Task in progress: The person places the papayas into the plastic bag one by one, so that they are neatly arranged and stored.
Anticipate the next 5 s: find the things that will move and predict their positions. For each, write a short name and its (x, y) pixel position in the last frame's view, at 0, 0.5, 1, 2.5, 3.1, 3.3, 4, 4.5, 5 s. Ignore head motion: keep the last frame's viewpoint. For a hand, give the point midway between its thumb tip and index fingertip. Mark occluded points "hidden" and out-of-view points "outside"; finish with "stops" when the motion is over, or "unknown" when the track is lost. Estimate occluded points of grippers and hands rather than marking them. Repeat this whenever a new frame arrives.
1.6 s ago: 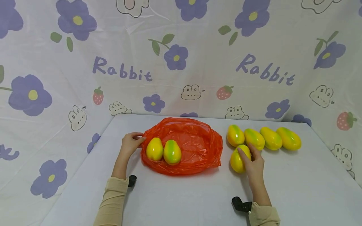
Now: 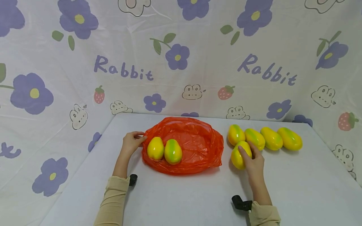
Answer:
yellow papaya: (241, 155) (241, 150) (234, 142) (208, 138) (199, 141) (197, 142) (190, 146) (189, 147) (189, 150)
right hand: (243, 140) (243, 135) (236, 129) (209, 125) (201, 128) (198, 129) (192, 132) (191, 134) (191, 137)

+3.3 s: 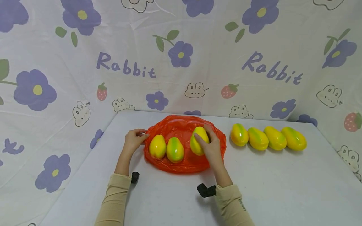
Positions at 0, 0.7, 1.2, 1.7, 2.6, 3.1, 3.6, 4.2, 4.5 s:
yellow papaya: (199, 141) (193, 145) (192, 146) (192, 149) stops
right hand: (201, 128) (195, 131) (193, 133) (193, 136) unknown

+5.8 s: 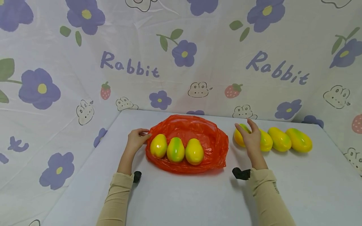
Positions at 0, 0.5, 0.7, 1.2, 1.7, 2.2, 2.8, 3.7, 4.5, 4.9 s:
yellow papaya with green streak: (242, 135) (240, 134) (240, 134) (240, 134) (240, 134) (239, 134) (238, 133) (229, 135) (221, 140) (216, 144)

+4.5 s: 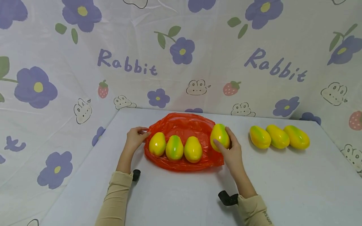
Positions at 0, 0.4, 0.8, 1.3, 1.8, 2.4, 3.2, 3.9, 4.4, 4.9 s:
yellow papaya with green streak: (219, 138) (215, 142) (212, 145) (212, 148) stops
right hand: (220, 132) (215, 135) (212, 138) (211, 140) (211, 142) (210, 141) (217, 136) (233, 129) (245, 125) (254, 124)

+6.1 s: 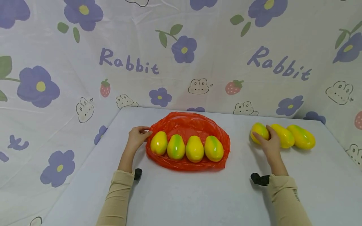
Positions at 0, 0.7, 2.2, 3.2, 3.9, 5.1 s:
yellow papaya with green streak: (260, 134) (257, 134) (235, 122) (208, 119) (196, 122) (181, 124)
right hand: (257, 127) (255, 128) (235, 118) (211, 115) (199, 117) (185, 120)

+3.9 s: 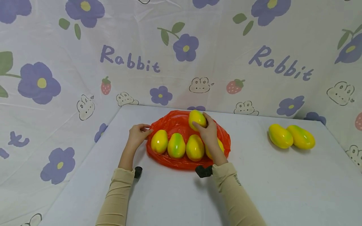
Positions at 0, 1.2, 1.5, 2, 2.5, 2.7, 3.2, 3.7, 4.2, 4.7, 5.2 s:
yellow papaya with green streak: (197, 121) (182, 123) (181, 123) (178, 123) (177, 124) (173, 126) stops
right hand: (200, 116) (186, 119) (184, 119) (182, 119) (180, 119) (178, 120) (177, 121) (179, 117) (187, 115) (199, 114) (208, 116)

